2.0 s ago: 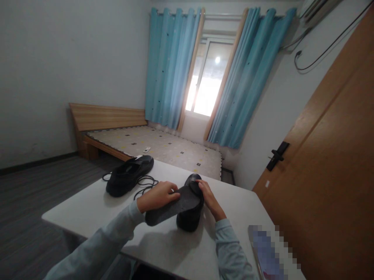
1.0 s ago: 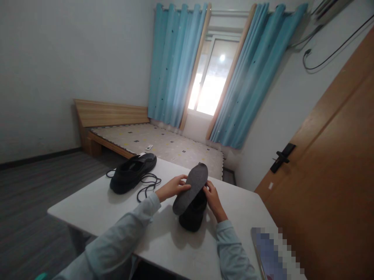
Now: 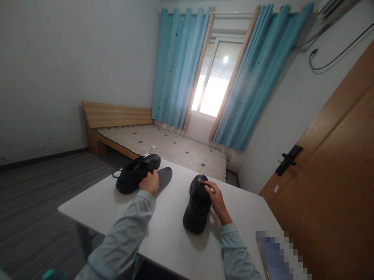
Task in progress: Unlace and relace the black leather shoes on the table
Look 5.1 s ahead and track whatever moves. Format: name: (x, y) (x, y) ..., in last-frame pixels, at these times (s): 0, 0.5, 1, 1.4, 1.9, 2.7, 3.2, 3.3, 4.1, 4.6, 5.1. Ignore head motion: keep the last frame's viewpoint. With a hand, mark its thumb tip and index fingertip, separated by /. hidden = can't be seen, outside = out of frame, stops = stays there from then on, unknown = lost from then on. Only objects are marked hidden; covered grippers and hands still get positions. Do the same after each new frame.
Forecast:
black leather shoe: (198, 205) (198, 204) (198, 204) (199, 204) (199, 202) (200, 200) (181, 179) (176, 177) (158, 182) stops
left hand: (154, 178)/(157, 176) (182, 177)/(183, 175) (203, 222)/(203, 205) (204, 226)/(201, 213) (199, 225)/(198, 214) (193, 212)/(195, 208) (170, 190)/(173, 188) (166, 188)/(168, 185) (150, 190)/(152, 184) (163, 192)/(166, 183) (189, 202)/(189, 197)
right hand: (206, 186)/(203, 183) (208, 183)/(203, 183) (207, 185)/(203, 183) (209, 184)/(205, 182) (212, 189)/(208, 185) (215, 194)/(210, 187) (213, 193)/(209, 189) (213, 193)/(209, 189) (212, 193)/(208, 190) stops

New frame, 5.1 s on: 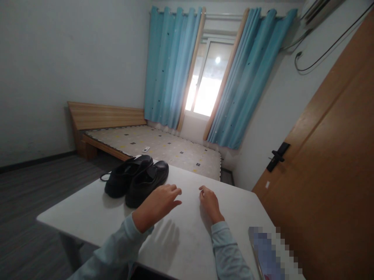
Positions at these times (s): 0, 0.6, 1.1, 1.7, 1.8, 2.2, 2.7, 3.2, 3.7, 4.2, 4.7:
black leather shoe: (147, 183) (147, 183) (147, 183) (146, 182) (146, 182) (147, 181) (164, 176) (182, 190) (181, 194) (187, 198) (190, 203)
left hand: (181, 202)/(180, 197) (187, 211)/(188, 211) (177, 191)/(178, 190) (158, 182)/(160, 171) (156, 181)/(156, 171) (154, 180)/(156, 175) (170, 180)/(173, 173) (190, 195)/(193, 189) (192, 199)/(194, 195) (197, 206)/(202, 204) (198, 218)/(200, 205)
right hand: (203, 192)/(199, 190) (198, 194)/(194, 192) (198, 195)/(193, 192) (198, 194)/(193, 192) (198, 195)/(194, 192) (198, 194)/(194, 192) (196, 188)/(196, 181) (200, 184)/(200, 179) (195, 188)/(196, 182) (203, 187)/(202, 181) (207, 187)/(204, 184)

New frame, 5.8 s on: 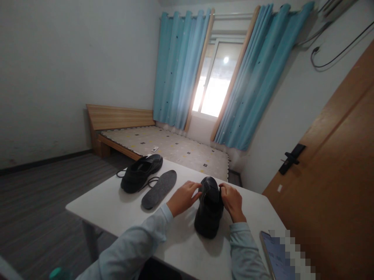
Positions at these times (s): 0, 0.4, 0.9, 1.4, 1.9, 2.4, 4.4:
gray insole: (160, 190) (160, 189) (175, 188) (192, 191) (187, 199) (187, 197) (218, 217)
black shoelace: (153, 182) (153, 182) (165, 186) (178, 190) (180, 191) (182, 194) (182, 194)
left hand: (199, 194)/(202, 189) (174, 189)/(178, 186) (179, 195)/(188, 189) (193, 200)/(200, 188) (191, 188)/(187, 181) (192, 185)/(192, 176) (213, 189)/(219, 184)

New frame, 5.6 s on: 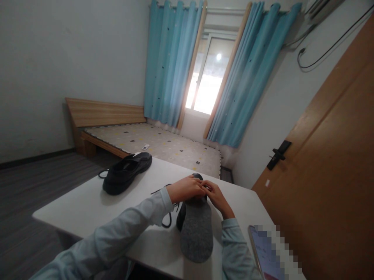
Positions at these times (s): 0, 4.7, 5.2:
left hand: (200, 195)/(199, 198) (206, 201)/(202, 201) (193, 231)/(193, 214)

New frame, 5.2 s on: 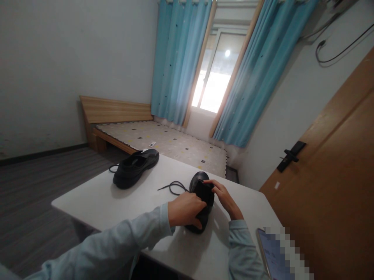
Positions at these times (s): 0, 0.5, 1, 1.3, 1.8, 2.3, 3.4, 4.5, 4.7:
black shoelace: (177, 191) (177, 191) (177, 191) (177, 191) (176, 203) stops
left hand: (201, 229)/(201, 213) (198, 229)/(197, 213) (203, 203)/(205, 202) (194, 168)/(194, 173) (185, 187)/(187, 187) (184, 186)/(184, 188) (190, 177)/(188, 175) (192, 179)/(193, 179) (193, 179)/(193, 179)
right hand: (213, 190)/(203, 182) (213, 190)/(203, 182) (213, 189)/(204, 183) (213, 189)/(203, 183) (212, 189)/(203, 183) (212, 189)/(203, 184) (198, 183)/(198, 177) (199, 186)/(198, 179) (201, 183)/(198, 178)

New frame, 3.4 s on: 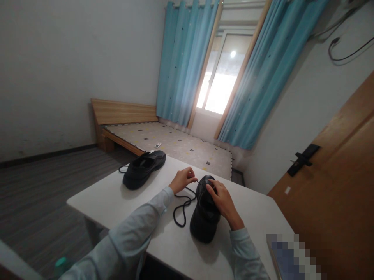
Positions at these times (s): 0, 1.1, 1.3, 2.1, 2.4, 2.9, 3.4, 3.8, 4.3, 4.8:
left hand: (198, 179)/(196, 177) (200, 182)/(201, 181) (201, 181)/(201, 181) (201, 182)/(201, 181) (202, 181)/(202, 181) (203, 179)/(204, 181) (206, 180)/(210, 181) (207, 182)/(208, 182) (207, 179)/(207, 182) (209, 172)/(208, 175)
right hand: (207, 186)/(206, 180) (208, 189)/(206, 182) (210, 186)/(207, 180) (209, 186)/(205, 180) (209, 185)/(206, 183) (210, 184)/(207, 185) (214, 180)/(212, 181) (214, 180)/(211, 182) (219, 185)/(217, 179) (223, 189)/(223, 185)

